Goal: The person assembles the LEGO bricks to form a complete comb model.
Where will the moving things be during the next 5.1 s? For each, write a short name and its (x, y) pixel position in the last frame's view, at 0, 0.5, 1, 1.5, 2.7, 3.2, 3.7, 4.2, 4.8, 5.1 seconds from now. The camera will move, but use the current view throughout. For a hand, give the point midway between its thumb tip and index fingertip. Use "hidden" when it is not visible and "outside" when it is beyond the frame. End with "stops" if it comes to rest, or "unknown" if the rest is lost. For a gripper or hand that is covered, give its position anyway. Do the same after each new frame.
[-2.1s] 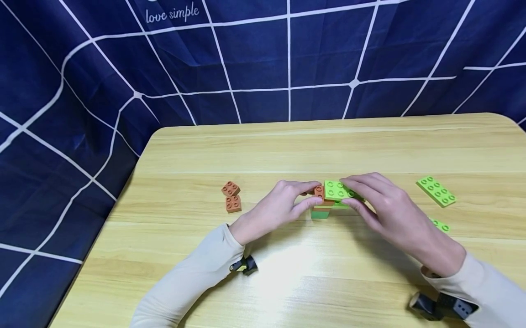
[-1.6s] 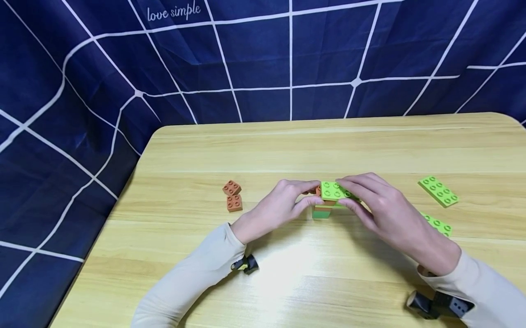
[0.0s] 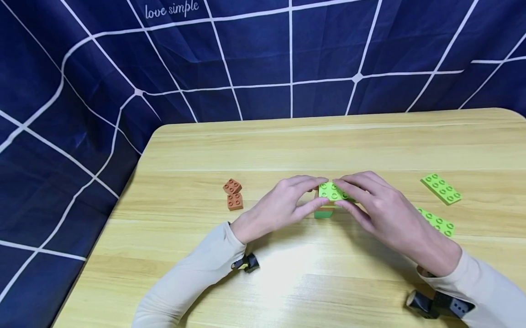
brown 2x2 LEGO brick: (235, 201) (235, 201) (235, 201) (235, 201) (235, 201) (235, 201) (235, 201) (236, 201) (239, 200) (255, 191)
left hand: (337, 192) (337, 192) (336, 190) (335, 190) (337, 190) (336, 191) (280, 189) (248, 203) (245, 202) (262, 192)

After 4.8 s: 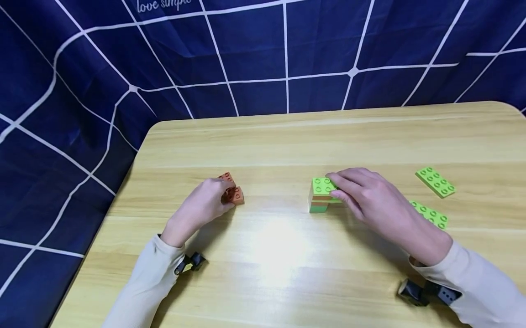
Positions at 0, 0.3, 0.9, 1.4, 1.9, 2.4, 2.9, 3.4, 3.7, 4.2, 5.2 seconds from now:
brown 2x2 LEGO brick: (235, 196) (250, 187) (283, 177) (298, 174) (318, 170) (324, 175) (326, 179) stops
left hand: (241, 198) (258, 188) (289, 177) (304, 174) (323, 171) (330, 178) (332, 180) (335, 180) (335, 176) stops

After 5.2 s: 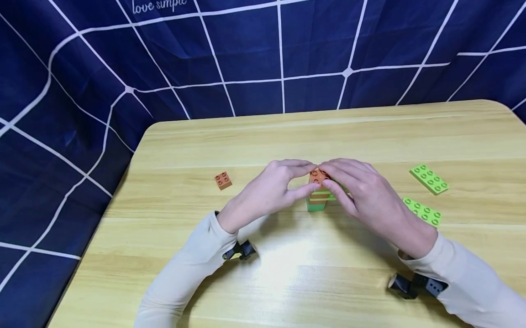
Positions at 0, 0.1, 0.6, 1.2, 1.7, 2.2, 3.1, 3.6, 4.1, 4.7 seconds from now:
right hand: (328, 176) (329, 176) (330, 176) (331, 175) (332, 174) (331, 176) (333, 176) (369, 169) (389, 173) (403, 180)

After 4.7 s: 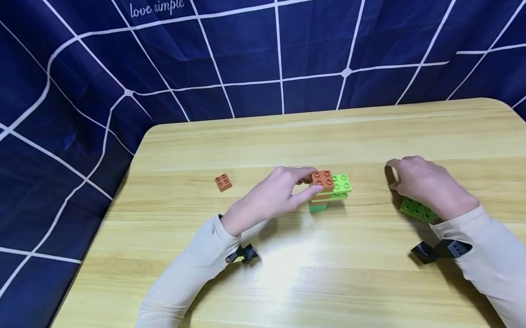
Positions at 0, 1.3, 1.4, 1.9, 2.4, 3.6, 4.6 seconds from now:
lime green 2x4 LEGO plate: hidden (429, 180) (424, 176) (365, 164) (350, 164) (340, 174) (337, 177)
right hand: (403, 180) (445, 185) (437, 183) (377, 165) (363, 163) (350, 174) (347, 180)

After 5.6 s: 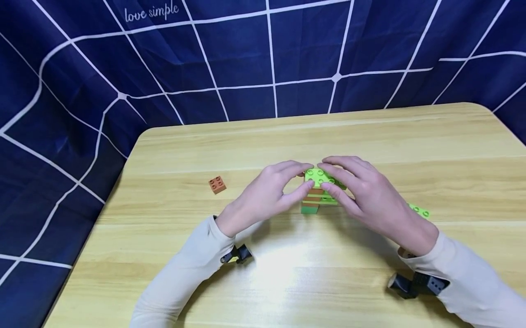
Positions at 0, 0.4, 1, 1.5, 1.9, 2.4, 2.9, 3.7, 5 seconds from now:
left hand: (321, 176) (320, 173) (320, 171) (319, 170) (319, 171) (318, 174) (319, 175) (314, 176) (300, 171)

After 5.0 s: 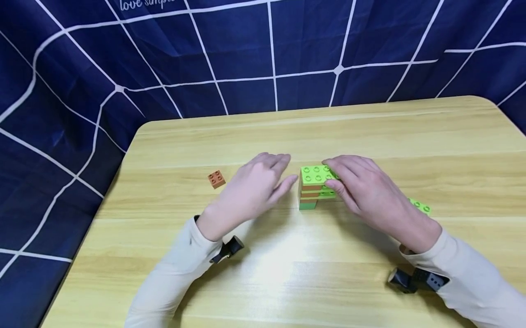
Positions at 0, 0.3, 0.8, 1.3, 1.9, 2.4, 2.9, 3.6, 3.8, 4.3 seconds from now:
brown 2x2 LEGO brick: (216, 179) (218, 178) (220, 177) (222, 177) (258, 172) (285, 172) (318, 176) stops
left hand: (301, 167) (272, 168) (232, 184) (232, 182) (266, 170) (293, 172) (323, 179) unknown

